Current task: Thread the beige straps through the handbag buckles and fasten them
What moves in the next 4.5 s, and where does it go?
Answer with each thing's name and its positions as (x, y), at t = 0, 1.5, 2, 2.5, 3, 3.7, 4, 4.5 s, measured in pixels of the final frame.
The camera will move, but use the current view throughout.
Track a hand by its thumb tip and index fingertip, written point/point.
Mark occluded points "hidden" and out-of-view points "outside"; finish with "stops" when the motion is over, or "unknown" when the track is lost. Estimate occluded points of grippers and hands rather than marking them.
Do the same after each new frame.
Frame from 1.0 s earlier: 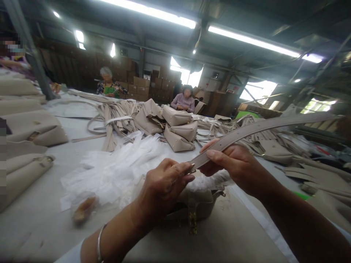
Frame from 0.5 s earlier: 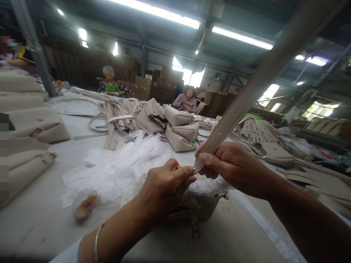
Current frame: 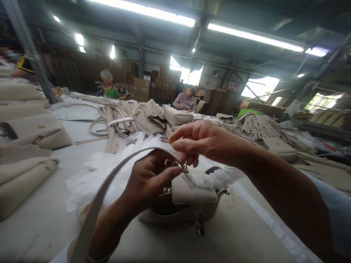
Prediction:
beige strap with gold buckle: (137, 148) (158, 177) (157, 195) (148, 177) (210, 141) (225, 159) (229, 170) (226, 176)
left hand: (180, 169)/(176, 166) (196, 181)/(178, 163) (189, 183)/(186, 174) (183, 182)/(180, 178) (184, 185)/(182, 169) (184, 183)/(180, 167) (178, 178)/(173, 165) (182, 179)/(178, 166)
right hand: (174, 143)/(171, 148) (189, 179)/(180, 161) (184, 182)/(176, 169) (173, 170)/(162, 173) (228, 38)/(211, 89) (222, 117)/(217, 129) (224, 142)/(238, 151) (217, 165)/(229, 167)

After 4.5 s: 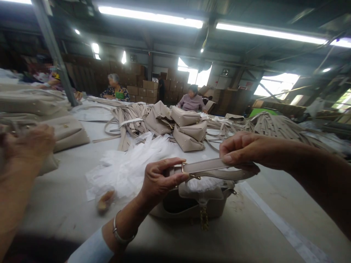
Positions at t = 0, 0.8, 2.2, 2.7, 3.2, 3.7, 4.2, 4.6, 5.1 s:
beige strap with gold buckle: (230, 172) (207, 168) (198, 168) (190, 172) (189, 173) (191, 176) (179, 177) (183, 178) (184, 184)
left hand: (187, 175)/(184, 163) (185, 175)/(186, 165) (182, 178)/(180, 168) (187, 180)/(186, 170) (185, 180)/(183, 170) (184, 185)/(182, 173) (187, 185)/(181, 175) (183, 185)/(177, 174) (187, 189)/(181, 176)
right hand: (222, 161)/(233, 164) (199, 164)/(214, 164) (197, 168)/(210, 169) (191, 180)/(190, 173) (192, 178)/(191, 177) (194, 179)/(194, 176) (183, 178)/(179, 181) (191, 183)/(184, 184) (184, 188)/(181, 185)

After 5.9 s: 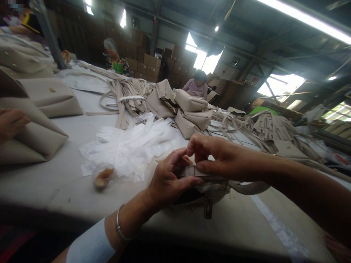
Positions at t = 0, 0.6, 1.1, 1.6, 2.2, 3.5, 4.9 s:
beige handbag: (196, 193) (196, 193) (196, 193) (196, 193) (195, 185) (193, 184) (194, 178)
beige strap with gold buckle: (225, 180) (226, 179) (225, 175) (225, 176) (215, 150) (199, 113) (183, 150)
left hand: (202, 182)/(192, 152) (203, 180)/(189, 153) (200, 175)/(187, 151) (201, 183)/(187, 154) (180, 166)/(176, 157) (179, 163)/(171, 163) (145, 163)/(140, 172)
right hand: (200, 166)/(191, 158) (212, 171)/(216, 174) (198, 162)/(204, 166) (209, 167)/(209, 169) (216, 157)/(205, 159) (193, 148)/(193, 128) (209, 145)/(209, 142)

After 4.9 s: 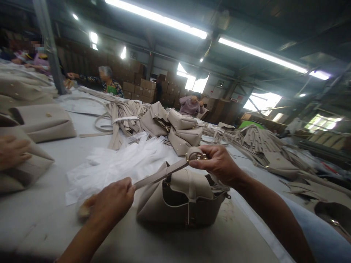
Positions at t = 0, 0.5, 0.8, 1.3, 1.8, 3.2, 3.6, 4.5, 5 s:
beige handbag: (184, 199) (186, 204) (177, 207) (170, 203) (168, 208) (169, 214) (169, 213) (172, 209) (172, 207)
beige strap with gold buckle: (170, 169) (179, 173) (169, 182) (172, 185) (163, 191) (165, 197) (163, 195) (163, 192) (164, 190)
left hand: (134, 185)/(128, 196) (136, 174)/(128, 181) (119, 168)/(114, 176) (157, 187)/(162, 183) (162, 196)/(161, 194) (161, 204)/(161, 207) (157, 199)/(157, 203) (161, 198)/(156, 200) (161, 196)/(156, 199)
right hand: (190, 164)/(192, 161) (215, 166)/(208, 161) (207, 182)/(201, 183) (199, 192)/(198, 194) (165, 204)/(167, 202) (166, 205)/(177, 207) (161, 204)/(172, 208) (168, 198)/(176, 200) (166, 199)/(176, 200)

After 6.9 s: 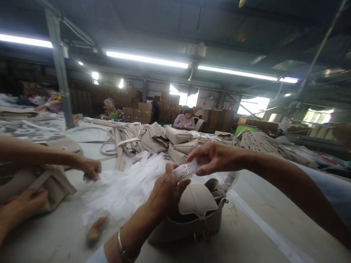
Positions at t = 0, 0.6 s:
beige handbag: (189, 216) (176, 213)
beige strap with gold buckle: (188, 169) (173, 180)
left hand: (188, 178)/(179, 170) (173, 189)/(168, 192)
right hand: (196, 174)/(188, 165) (182, 179)/(186, 174)

